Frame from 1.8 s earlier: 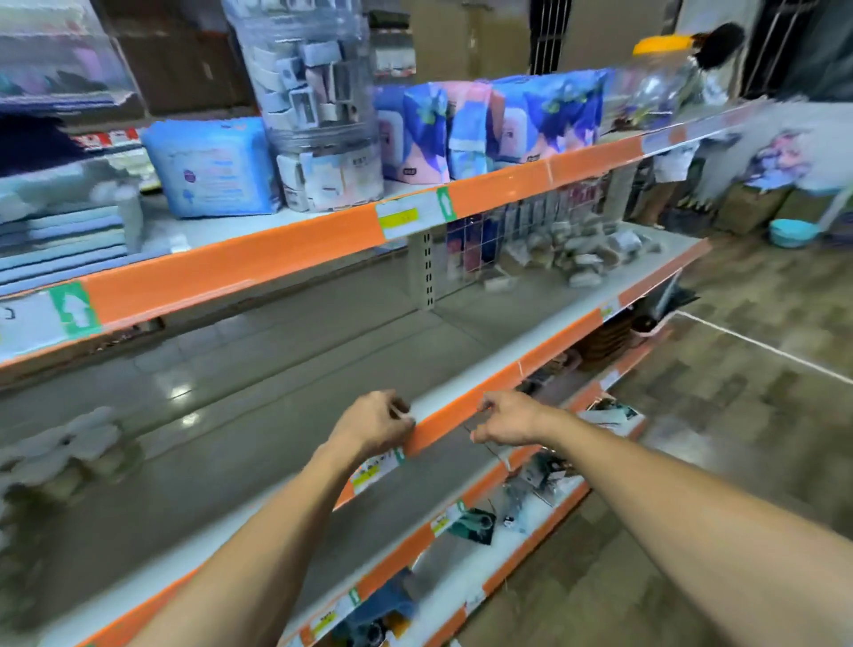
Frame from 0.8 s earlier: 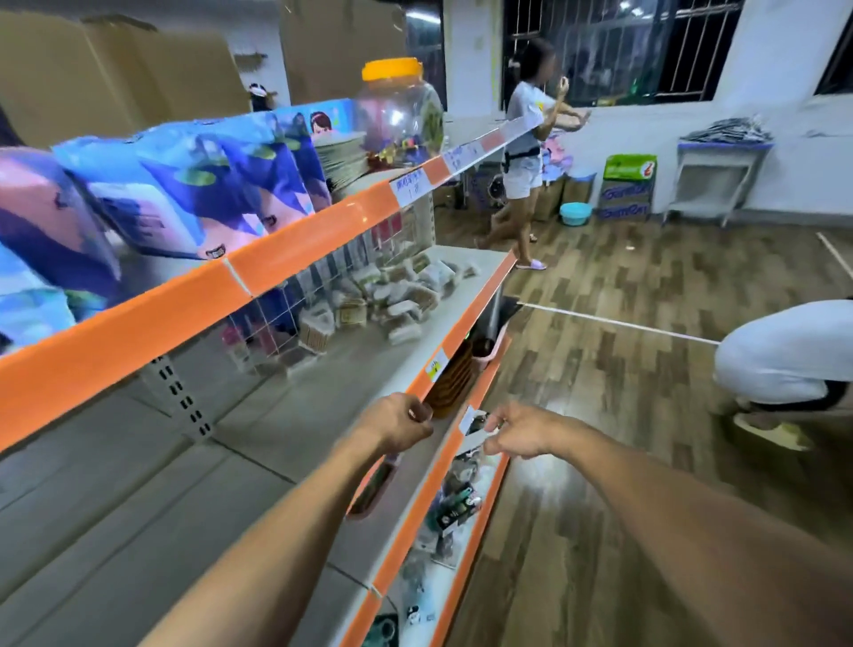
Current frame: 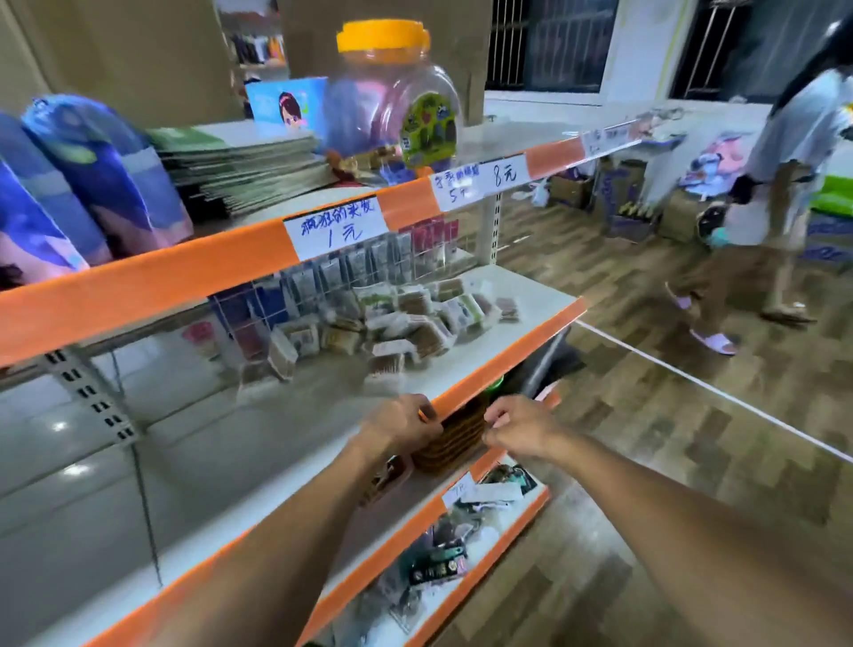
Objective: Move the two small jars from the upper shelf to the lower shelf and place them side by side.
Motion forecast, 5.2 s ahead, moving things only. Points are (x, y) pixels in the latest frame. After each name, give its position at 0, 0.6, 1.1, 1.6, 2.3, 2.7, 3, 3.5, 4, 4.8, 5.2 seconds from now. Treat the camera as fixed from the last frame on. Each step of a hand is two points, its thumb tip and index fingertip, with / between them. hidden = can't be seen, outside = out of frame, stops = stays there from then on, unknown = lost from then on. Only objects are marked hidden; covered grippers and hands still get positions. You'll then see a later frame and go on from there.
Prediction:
small toothpick jar with white heart-shaped lid: hidden hidden hidden hidden (428, 289) (439, 279) (449, 303) (437, 283) (409, 306) (348, 422) (264, 545)
small toothpick jar with white heart-shaped lid: hidden hidden (489, 301) (487, 298) (507, 313) (501, 310) (501, 313) (486, 297) (454, 310) (385, 380) (309, 483)
left hand: (439, 425)/(434, 417) (456, 361)/(449, 355) (428, 305)/(427, 285) (431, 312)/(419, 291) (431, 254)/(432, 282) (462, 278)/(451, 286) (456, 288)/(438, 289) (432, 269)/(430, 283) (408, 303)/(409, 308) (360, 418)/(350, 419) (282, 541)/(266, 535)
right hand: (486, 437)/(483, 421) (526, 370)/(520, 356) (501, 327)/(510, 302) (481, 317)/(493, 309) (487, 303)/(491, 301) (504, 334)/(489, 312) (487, 324)/(489, 314) (465, 285)/(465, 294) (442, 301)/(445, 308) (365, 375)/(362, 382) (290, 501)/(280, 501)

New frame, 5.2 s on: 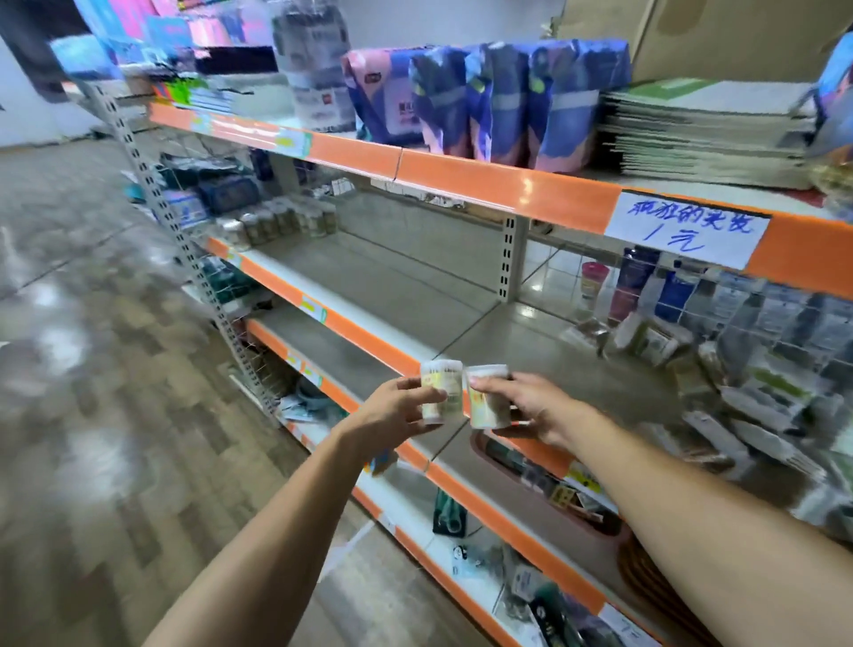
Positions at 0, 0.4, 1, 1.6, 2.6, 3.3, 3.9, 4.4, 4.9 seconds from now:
small toothpick jar with white heart-shaped lid: (441, 390) (337, 369) (218, 350) (189, 288) (263, 238) (293, 227) (294, 222) stops
small toothpick jar with white heart-shaped lid: (488, 396) (378, 368) (264, 338) (226, 283) (280, 239) (298, 233) (303, 230) stops
left hand: (445, 398)/(450, 390) (337, 373)/(343, 367) (218, 349)/(218, 341) (188, 285)/(191, 284) (258, 238)/(263, 225) (277, 229)/(292, 213) (282, 218)/(292, 205) stops
right hand: (467, 387)/(474, 387) (359, 363)/(366, 359) (241, 335)/(257, 336) (208, 277)/(221, 281) (268, 232)/(276, 235) (283, 227)/(299, 225) (289, 231)/(306, 227) (288, 226)/(308, 226) (290, 223)/(305, 223)

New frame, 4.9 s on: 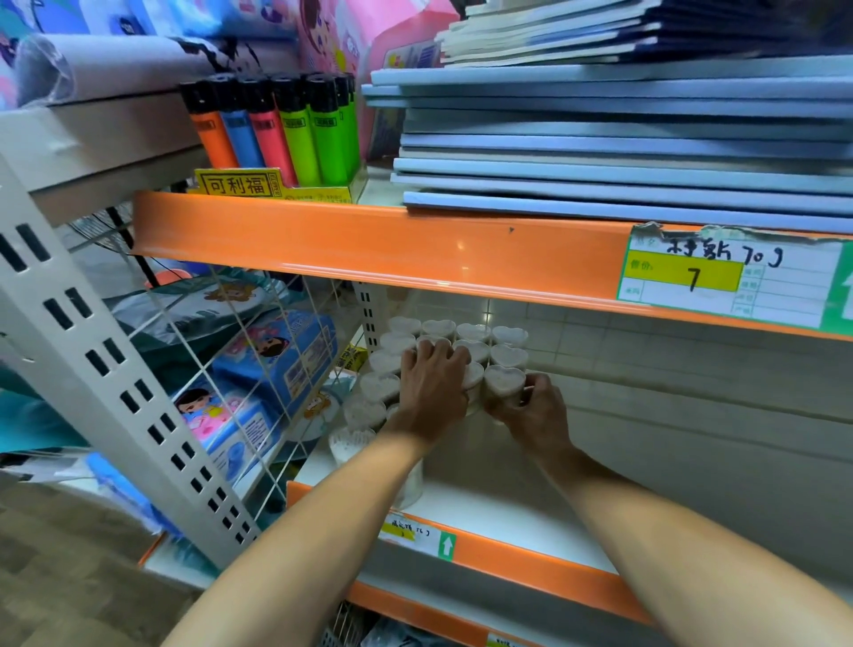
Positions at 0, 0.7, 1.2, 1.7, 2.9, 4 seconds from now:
left hand: (458, 388)/(464, 359) (529, 402)/(538, 380) (700, 484)/(702, 465) outside outside unknown
right hand: (482, 396)/(513, 388) (554, 456)/(574, 430) (731, 529)/(735, 515) outside unknown

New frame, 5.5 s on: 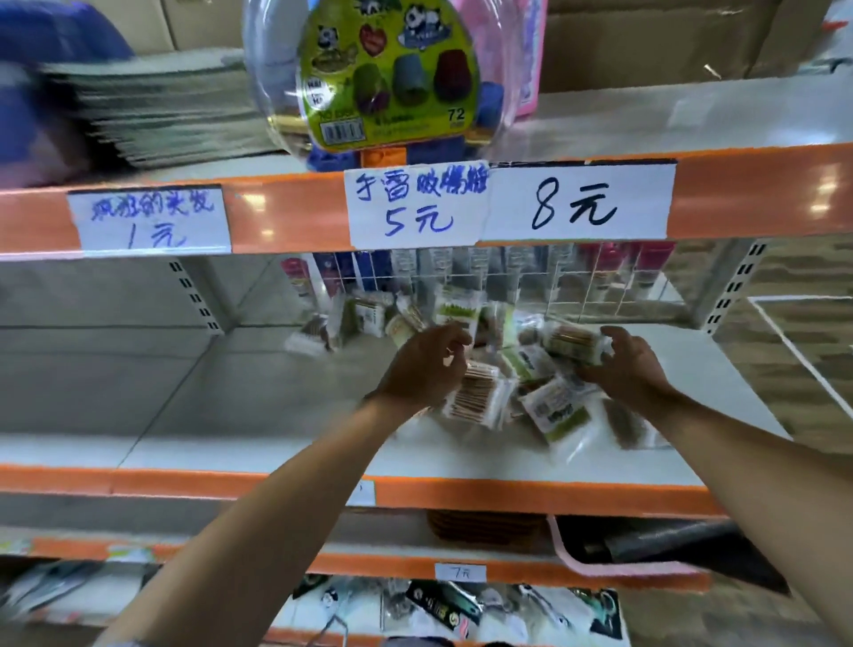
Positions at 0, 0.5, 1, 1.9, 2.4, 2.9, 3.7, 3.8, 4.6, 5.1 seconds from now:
small toothpick jar with white heart-shaped lid: (403, 330) (403, 330) (403, 330) (400, 342) (383, 357) (389, 324) (335, 379) (318, 387) (138, 460) outside
small toothpick jar with white heart-shaped lid: (576, 343) (576, 341) (588, 316) (578, 324) (527, 324) (475, 328) (408, 371) (401, 369) (219, 404) (16, 481)
left hand: (460, 351)/(469, 342) (450, 364)/(454, 353) (388, 354)/(397, 335) (394, 368)/(395, 325) (389, 378)/(405, 333) (392, 319)/(397, 325) (336, 363)/(351, 366) (322, 373)/(334, 380) (122, 461)/(146, 447) outside
right hand: (572, 375)/(602, 335) (576, 359)/(594, 347) (586, 310)/(609, 299) (580, 315)/(608, 310) (532, 312)/(542, 323) (475, 315)/(482, 318) (416, 341)/(415, 354) (409, 349)/(409, 357) (223, 410)/(228, 404) (6, 500)/(35, 482)

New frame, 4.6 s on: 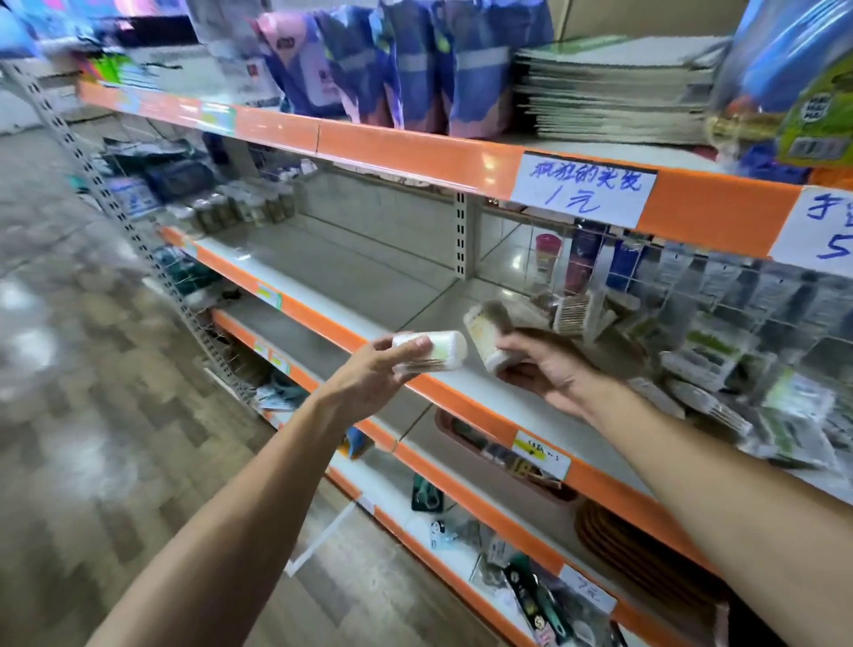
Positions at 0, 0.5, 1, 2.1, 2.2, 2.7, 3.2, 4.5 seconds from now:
small toothpick jar with white heart-shaped lid: (429, 351) (314, 345) (211, 342) (177, 263) (177, 259) (182, 238) (207, 231) (236, 210)
small toothpick jar with white heart-shaped lid: (492, 336) (342, 326) (219, 315) (178, 236) (178, 234) (166, 217) (195, 217) (212, 200)
left hand: (431, 347)/(431, 344) (304, 342)/(317, 311) (195, 340)/(216, 327) (168, 262)/(177, 248) (170, 256)/(176, 243) (172, 238)/(179, 222) (194, 229)/(204, 210) (226, 208)/(231, 194)
right hand: (493, 342)/(493, 339) (355, 339)/(361, 334) (244, 334)/(249, 326) (198, 259)/(207, 253) (197, 255)/(208, 248) (185, 239)/(206, 231) (212, 240)/(233, 229) (231, 222)/(245, 214)

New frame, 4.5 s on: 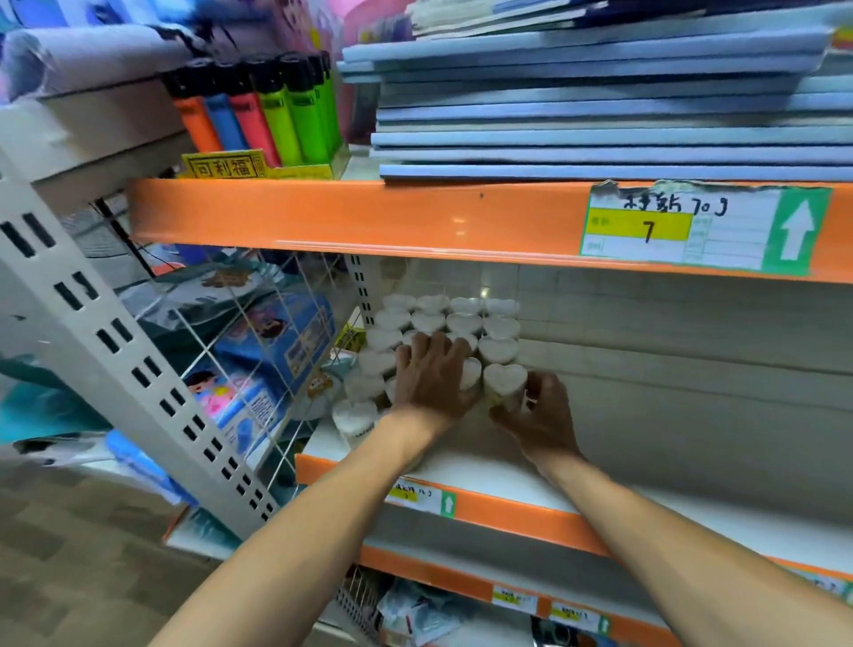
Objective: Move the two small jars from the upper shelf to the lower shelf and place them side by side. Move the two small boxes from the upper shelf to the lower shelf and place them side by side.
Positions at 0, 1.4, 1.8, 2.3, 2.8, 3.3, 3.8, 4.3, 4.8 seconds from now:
small toothpick jar with white heart-shaped lid: (469, 378) (458, 378) (444, 377) (444, 377) hidden hidden hidden hidden hidden
left hand: (479, 385)/(461, 350) (461, 388)/(460, 350) (530, 386)/(535, 360) (657, 474)/(659, 453) outside outside unknown
right hand: (490, 410)/(511, 385) (468, 414)/(505, 392) (529, 432)/(550, 406) (700, 501)/(705, 475) outside outside unknown

